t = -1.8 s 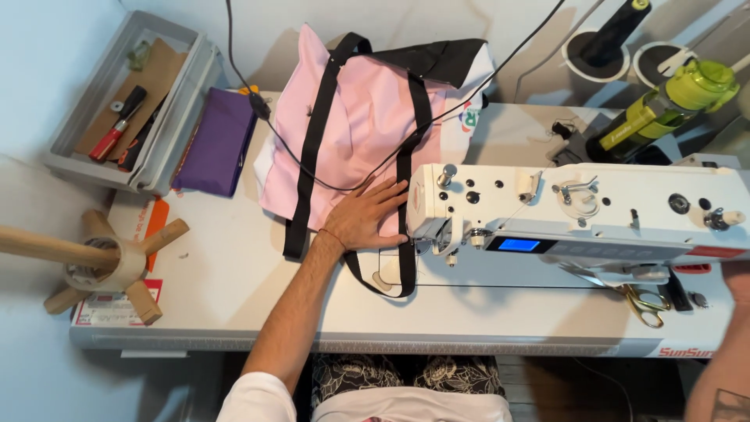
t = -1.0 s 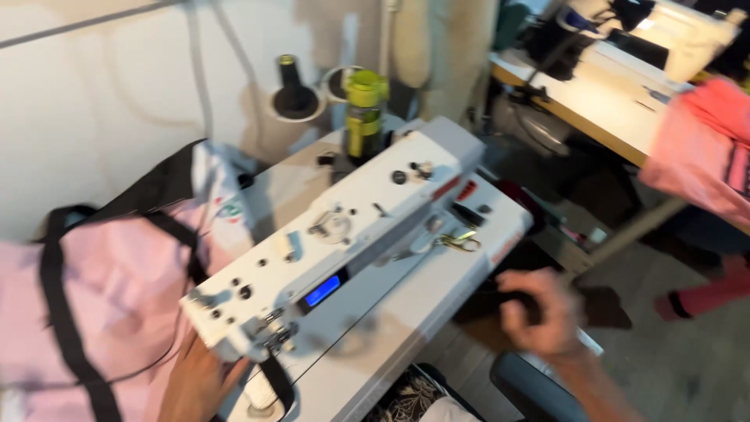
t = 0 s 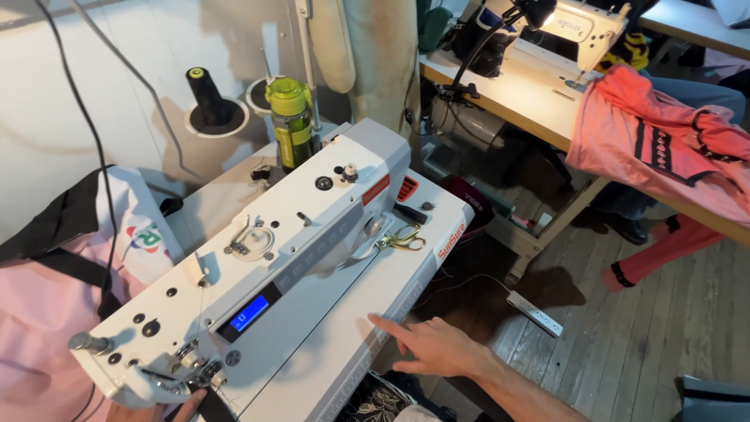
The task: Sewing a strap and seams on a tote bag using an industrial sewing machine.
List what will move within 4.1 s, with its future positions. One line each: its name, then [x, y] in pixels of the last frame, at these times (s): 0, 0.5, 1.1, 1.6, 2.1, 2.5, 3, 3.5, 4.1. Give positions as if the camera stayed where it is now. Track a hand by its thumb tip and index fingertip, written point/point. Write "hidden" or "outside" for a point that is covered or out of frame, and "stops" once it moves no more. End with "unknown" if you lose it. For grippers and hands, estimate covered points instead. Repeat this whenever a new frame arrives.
right hand: [395, 356]/[383, 301] [417, 314]/[437, 267] [405, 371]/[392, 304] [397, 356]/[390, 294] [395, 360]/[391, 290] [456, 373]/outside [321, 342]/[291, 399] [327, 340]/[293, 419] [320, 363]/outside

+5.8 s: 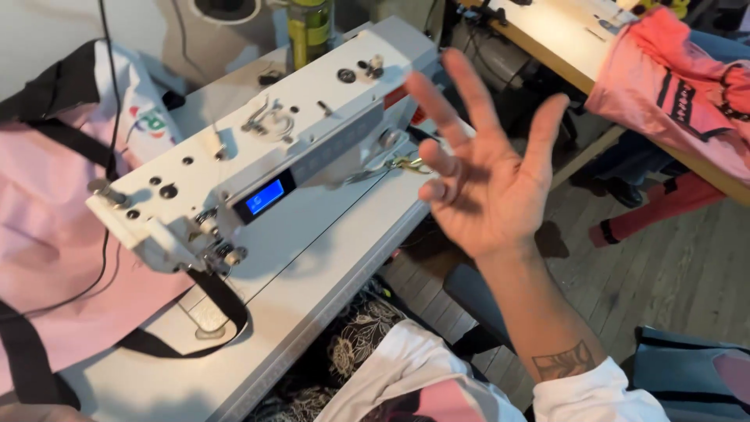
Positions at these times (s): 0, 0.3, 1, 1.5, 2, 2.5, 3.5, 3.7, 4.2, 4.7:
pink tote bag with black straps: [59, 211] [59, 211] [59, 211] [59, 211] [59, 211] [88, 224] [34, 234] [26, 239] [24, 243] [19, 246]
gold-handled scissors: [396, 163] [396, 163] [396, 163] [396, 163] [396, 163] [408, 186] [325, 244] [304, 261] [262, 271] [231, 279]
right hand: [551, 105]/[437, 78] [423, 320]/[419, 295] [422, 306]/[391, 269] [413, 334]/[369, 294] [420, 207]/[415, 189] [434, 190]/[421, 179] [359, 252]/[338, 233] [339, 270]/[324, 245] [292, 292]/[293, 264] [263, 299]/[259, 270]

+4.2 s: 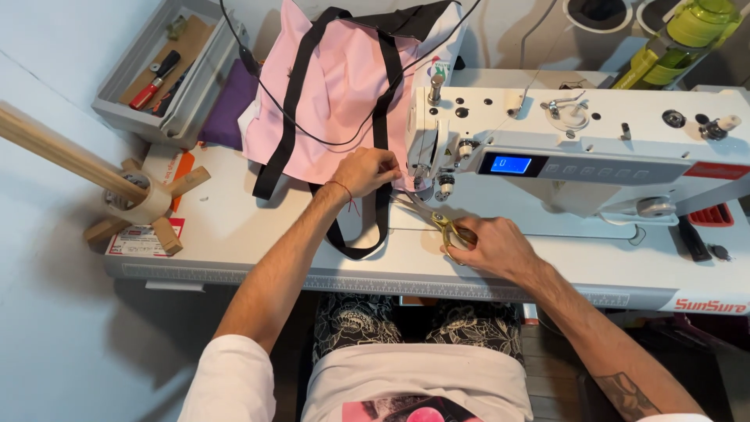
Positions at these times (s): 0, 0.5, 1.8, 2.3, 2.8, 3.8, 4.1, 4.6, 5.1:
gold-handled scissors: [439, 220] [415, 208] [536, 248] [457, 275] [387, 209] [447, 259] [416, 241] [431, 275] [559, 237]
left hand: [399, 175]/[392, 173] [401, 185]/[397, 182] [400, 177]/[396, 170] [396, 167]/[392, 166] [391, 171]/[387, 169] [386, 165]/[383, 164] [385, 162]/[382, 160] [384, 170]/[380, 167] [409, 190]/[409, 187]
right hand: [447, 252]/[460, 235] [423, 239]/[435, 220] [559, 277]/[556, 246] [480, 283]/[455, 290] [405, 204]/[369, 229] [479, 254]/[447, 290] [441, 226]/[409, 259] [447, 280]/[437, 304] [554, 266]/[574, 245]

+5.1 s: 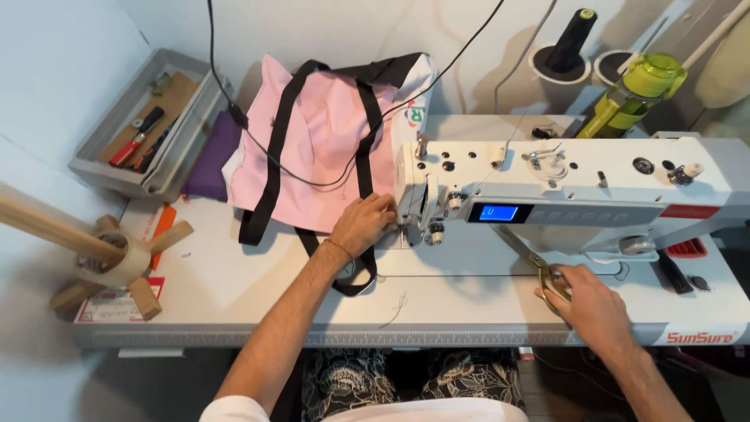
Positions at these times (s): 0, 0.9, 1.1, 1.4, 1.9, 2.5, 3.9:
gold-handled scissors: [539, 265] [530, 241] [530, 241] [530, 241] [530, 241] [527, 243] [353, 275]
left hand: [392, 226]/[392, 223] [359, 232]/[370, 214] [359, 238]/[369, 215] [341, 200]/[339, 191] [326, 172]/[325, 172] [346, 172]/[342, 165] [329, 151]/[324, 149]
right hand: [537, 294]/[554, 271] [395, 292]/[393, 252] [368, 262]/[381, 231] [367, 266]/[381, 247] [347, 266]/[349, 243] [530, 269]/[536, 257] [387, 295]/[346, 300]

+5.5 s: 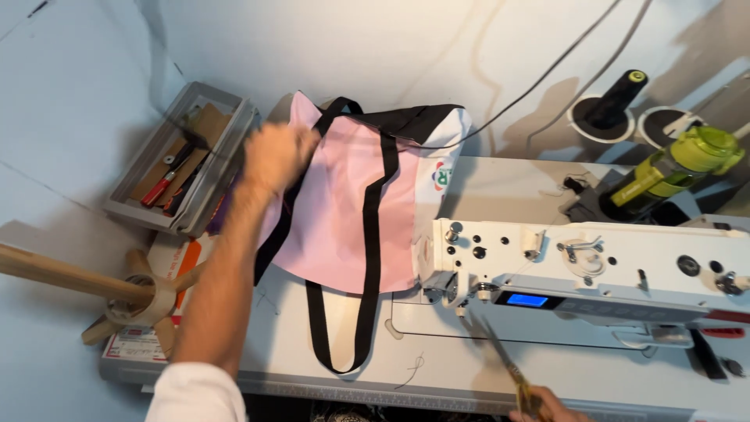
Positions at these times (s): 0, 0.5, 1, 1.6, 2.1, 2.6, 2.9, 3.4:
pink tote bag with black straps: [352, 199] [352, 199] [357, 190] [358, 149] [324, 154] outside outside outside
gold-handled scissors: [518, 379] [524, 338] [542, 336] stops
black cable with inline switch: [369, 127] [353, 103] [459, 30] stops
left hand: [316, 136]/[310, 144] [302, 85]/[303, 53] [427, 143]/[435, 124] [306, 31]/[305, 16] outside [224, 299]/[214, 292] outside outside
right hand: [516, 414]/[528, 389] [524, 377]/[536, 350] [510, 364]/[513, 348] [499, 379]/[495, 365] outside/[426, 408] outside outside outside

